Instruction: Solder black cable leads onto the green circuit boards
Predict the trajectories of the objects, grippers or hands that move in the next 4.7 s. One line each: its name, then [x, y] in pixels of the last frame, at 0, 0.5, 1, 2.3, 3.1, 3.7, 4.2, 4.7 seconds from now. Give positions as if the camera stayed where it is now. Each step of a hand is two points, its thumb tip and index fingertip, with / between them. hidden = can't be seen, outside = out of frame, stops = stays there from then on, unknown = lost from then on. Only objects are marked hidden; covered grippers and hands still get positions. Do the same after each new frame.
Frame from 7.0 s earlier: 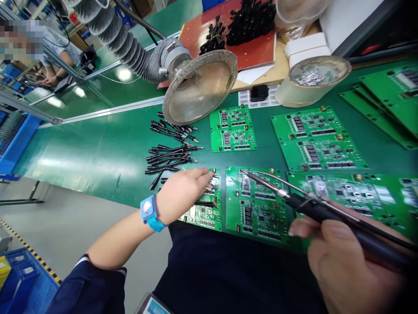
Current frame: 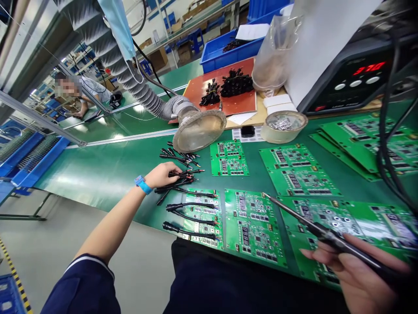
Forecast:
black cable lead: [175, 174] [176, 171] [231, 187] [244, 193] stops
left hand: [179, 177]/[182, 174] [179, 172]/[183, 171] [242, 195]/[255, 190] [257, 206]/[267, 201] [265, 206]/[265, 203] stops

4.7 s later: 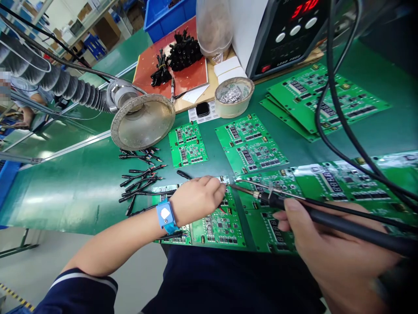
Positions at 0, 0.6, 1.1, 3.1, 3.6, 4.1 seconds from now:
soldering iron: [310, 213] [308, 211] [308, 211] hidden [349, 271] [344, 270]
left hand: [220, 192]/[221, 186] [220, 192]/[222, 186] [215, 190]/[221, 182] [223, 223]/[221, 212] [231, 230]/[230, 218] [232, 228]/[231, 219]

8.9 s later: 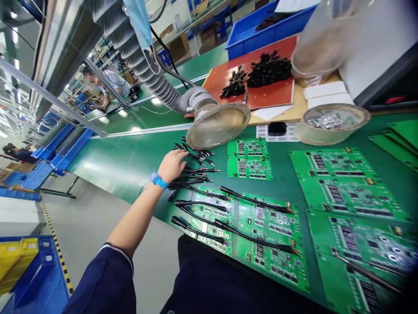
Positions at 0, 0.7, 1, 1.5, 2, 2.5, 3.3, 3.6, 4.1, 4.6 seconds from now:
black cable lead: [182, 153] [236, 194] [301, 224] [329, 247] [299, 227] [253, 216] stops
left hand: [185, 163]/[189, 156] [247, 196]/[261, 180] [362, 246]/[349, 228] [362, 256]/[406, 250] [346, 232]/[349, 222] [281, 234]/[292, 228] [287, 236]/[293, 229] [286, 236]/[294, 228] [286, 236]/[294, 229] [288, 231]/[295, 226]

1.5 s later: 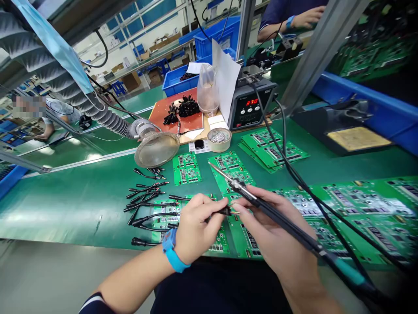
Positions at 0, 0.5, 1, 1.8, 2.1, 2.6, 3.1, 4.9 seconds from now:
soldering iron: [274, 214] [259, 220] [279, 229] [271, 230] [274, 232] [270, 229] [270, 231] [282, 220]
black cable lead: [212, 212] [204, 206] [192, 210] stops
left hand: [221, 210]/[230, 200] [217, 200]/[219, 194] [206, 217]/[211, 210] [209, 217]/[212, 210] [209, 217]/[213, 210] [209, 217]/[213, 210] [208, 213]/[212, 208] [208, 208]/[212, 204]
right hand: [237, 204]/[245, 186] [230, 204]/[244, 197] [262, 222]/[267, 228] [255, 222]/[260, 228] [262, 225]/[266, 229] [256, 222]/[262, 225] [256, 223]/[260, 229] [283, 224]/[287, 216]

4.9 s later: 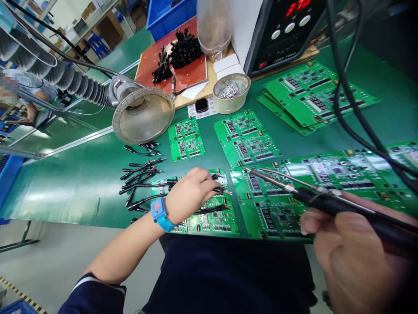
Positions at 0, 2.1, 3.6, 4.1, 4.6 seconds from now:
soldering iron: [330, 203] hidden hidden hidden [327, 260]
black cable lead: [208, 189] [211, 235] [209, 229] stops
left hand: [215, 189]/[220, 183] [228, 235]/[230, 226] [228, 230]/[225, 225] [225, 229]/[221, 236] [224, 230]/[222, 231]

